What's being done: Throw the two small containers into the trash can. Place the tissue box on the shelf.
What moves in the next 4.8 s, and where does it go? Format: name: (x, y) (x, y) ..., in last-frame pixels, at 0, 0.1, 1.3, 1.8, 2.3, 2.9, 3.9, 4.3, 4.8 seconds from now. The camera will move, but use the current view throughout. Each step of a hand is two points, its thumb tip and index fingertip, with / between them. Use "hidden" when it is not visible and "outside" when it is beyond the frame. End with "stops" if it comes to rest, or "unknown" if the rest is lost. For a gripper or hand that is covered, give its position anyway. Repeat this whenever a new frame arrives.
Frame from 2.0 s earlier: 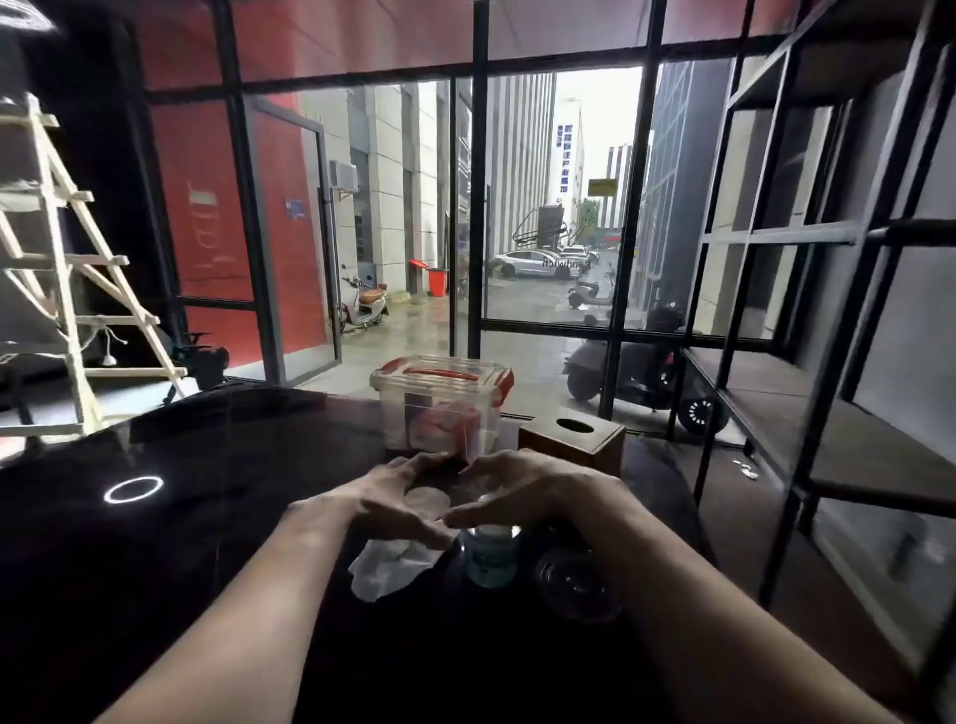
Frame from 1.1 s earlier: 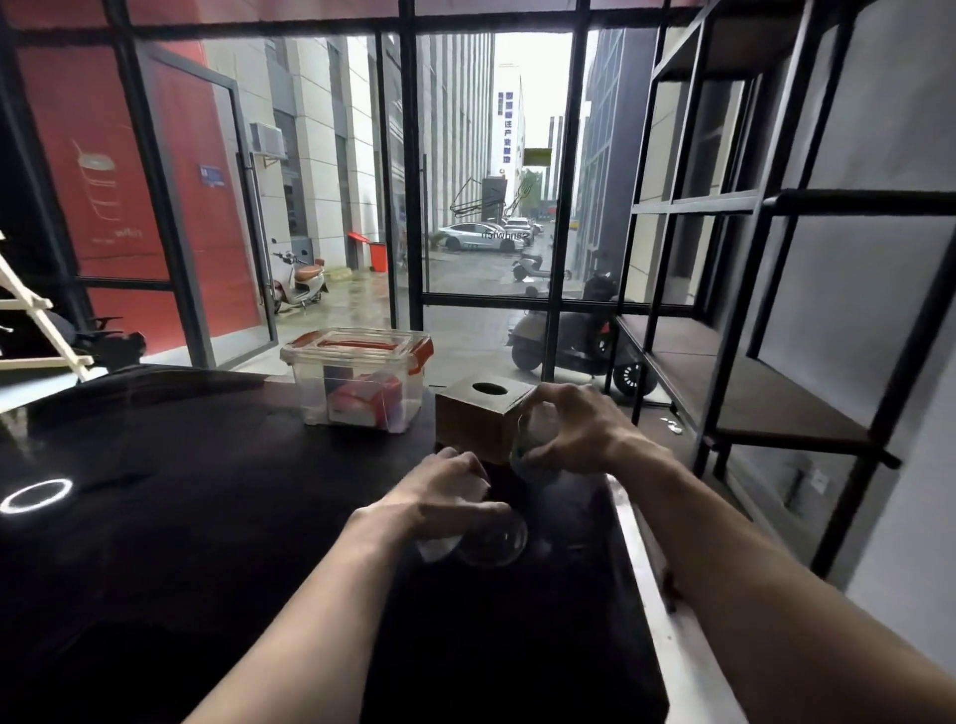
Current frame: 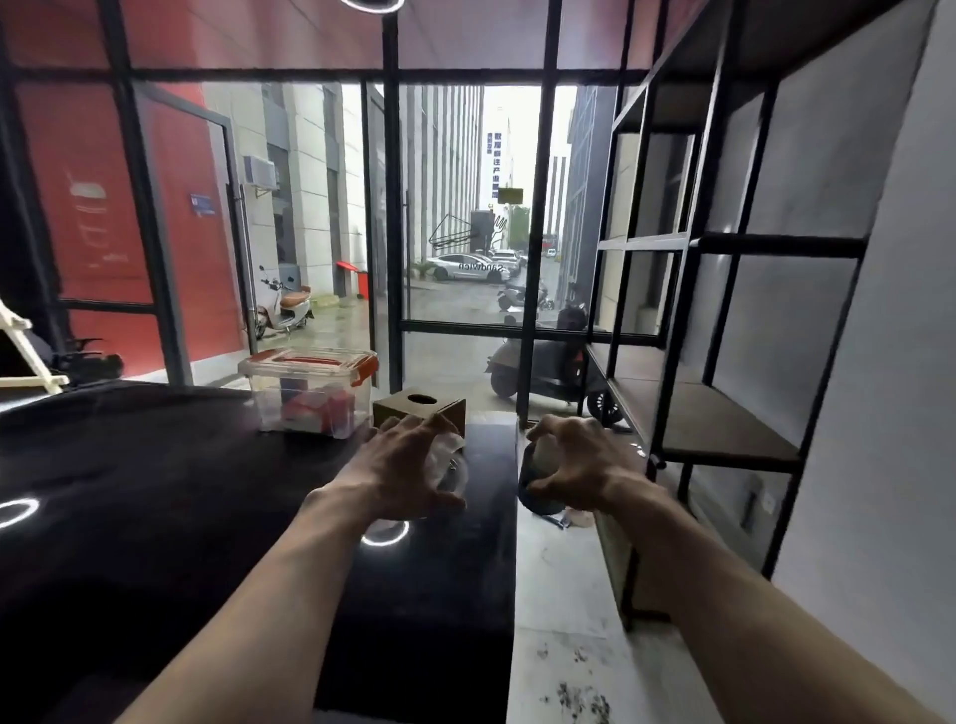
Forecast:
crumpled white tissue: (441, 454) (460, 469) (584, 634) outside outside outside outside hidden hidden
small round clear plastic container: (453, 475) (472, 488) (590, 655) outside outside hidden hidden hidden hidden
small greenish plastic container: (541, 470) (562, 491) (656, 632) outside outside hidden hidden hidden hidden
left hand: (466, 505)/(456, 432) (485, 523)/(477, 442) (636, 662)/(596, 607) outside/(547, 716) outside outside (684, 630)/(638, 568) (726, 614)/(675, 538) (677, 505)/(633, 479)
right hand: (527, 496)/(525, 440) (555, 513)/(549, 457) (655, 648)/(636, 605) outside/(585, 715) outside outside (707, 632)/(691, 585) (747, 613)/(722, 556) (698, 539)/(674, 500)

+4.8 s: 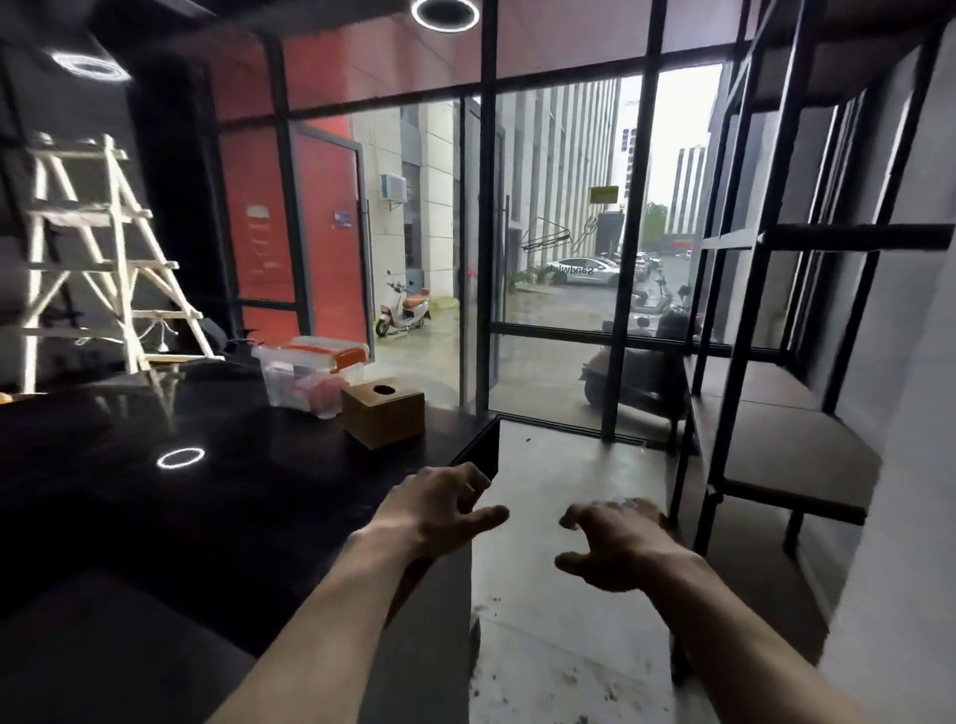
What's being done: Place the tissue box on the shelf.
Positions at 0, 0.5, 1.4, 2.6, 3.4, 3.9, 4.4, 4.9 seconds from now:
tan tissue box: (382, 412) (382, 412) (375, 415) (645, 466) (675, 408) (639, 356) (630, 328) (674, 325)
left hand: (508, 512)/(492, 481) (351, 392)/(342, 377) (355, 390)/(359, 402) (620, 434)/(610, 440) (660, 387)/(650, 393) (630, 339)/(621, 348) (623, 316)/(616, 321) (667, 317)/(665, 320)
right hand: (553, 556)/(558, 514) (397, 438)/(419, 421) (377, 393)/(404, 404) (684, 443)/(699, 442) (695, 390)/(702, 391) (653, 341)/(656, 344) (641, 317)/(642, 320) (684, 317)/(688, 319)

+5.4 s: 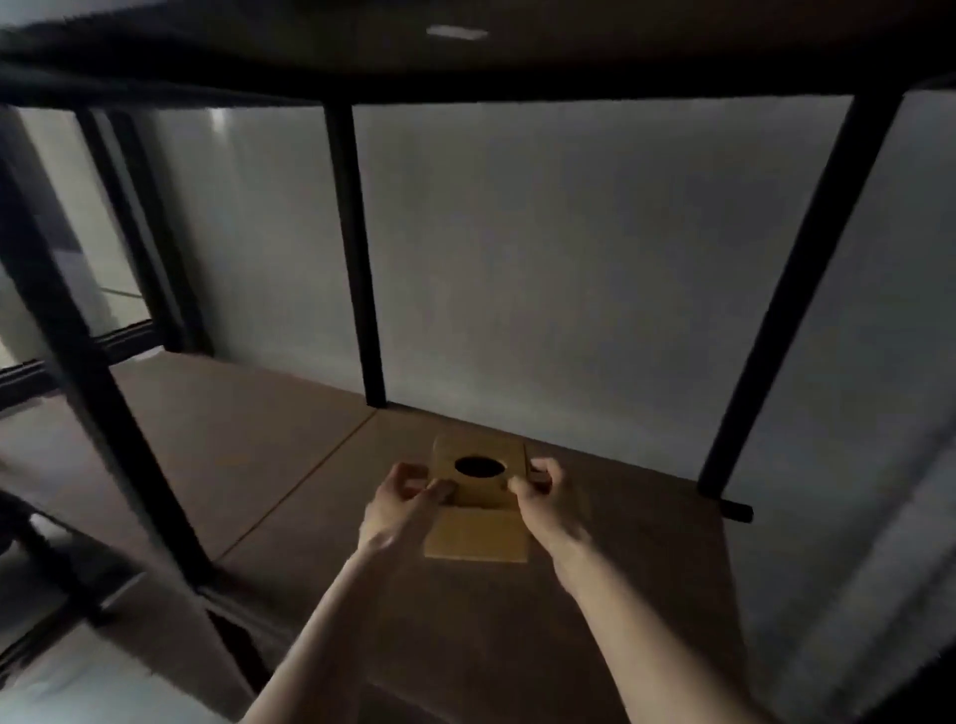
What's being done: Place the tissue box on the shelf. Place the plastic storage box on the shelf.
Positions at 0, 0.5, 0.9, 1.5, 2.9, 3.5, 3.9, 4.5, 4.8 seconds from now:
tan tissue box: (478, 496) (582, 609) (585, 652) (583, 659) hidden hidden hidden hidden hidden
left hand: (452, 478)/(432, 473) (558, 590)/(548, 576) (560, 641)/(550, 623) (553, 652)/(544, 625) unknown
right hand: (518, 471)/(527, 461) (623, 595)/(636, 584) (615, 646)/(630, 635) (603, 650)/(638, 626) unknown

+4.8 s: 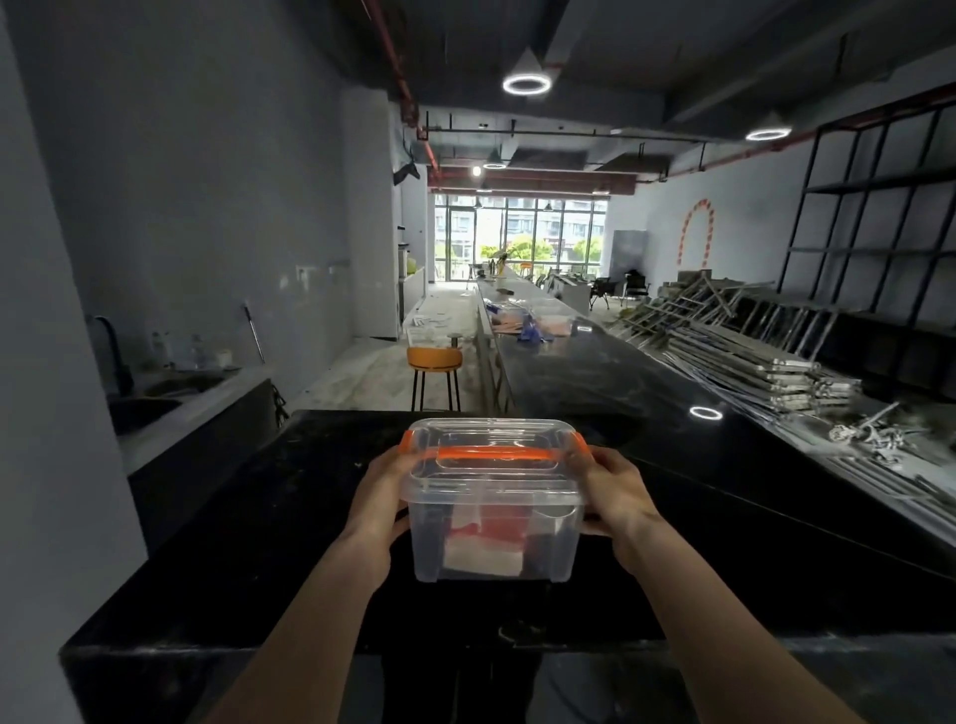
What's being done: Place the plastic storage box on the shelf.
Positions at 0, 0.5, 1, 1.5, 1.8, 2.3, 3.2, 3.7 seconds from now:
clear storage box with orange handle: (493, 499) (323, 539) hidden hidden hidden hidden hidden hidden
left hand: (430, 435)/(433, 440) (216, 485)/(209, 488) unknown
right hand: (563, 433)/(569, 453) (410, 437)/(417, 453) unknown

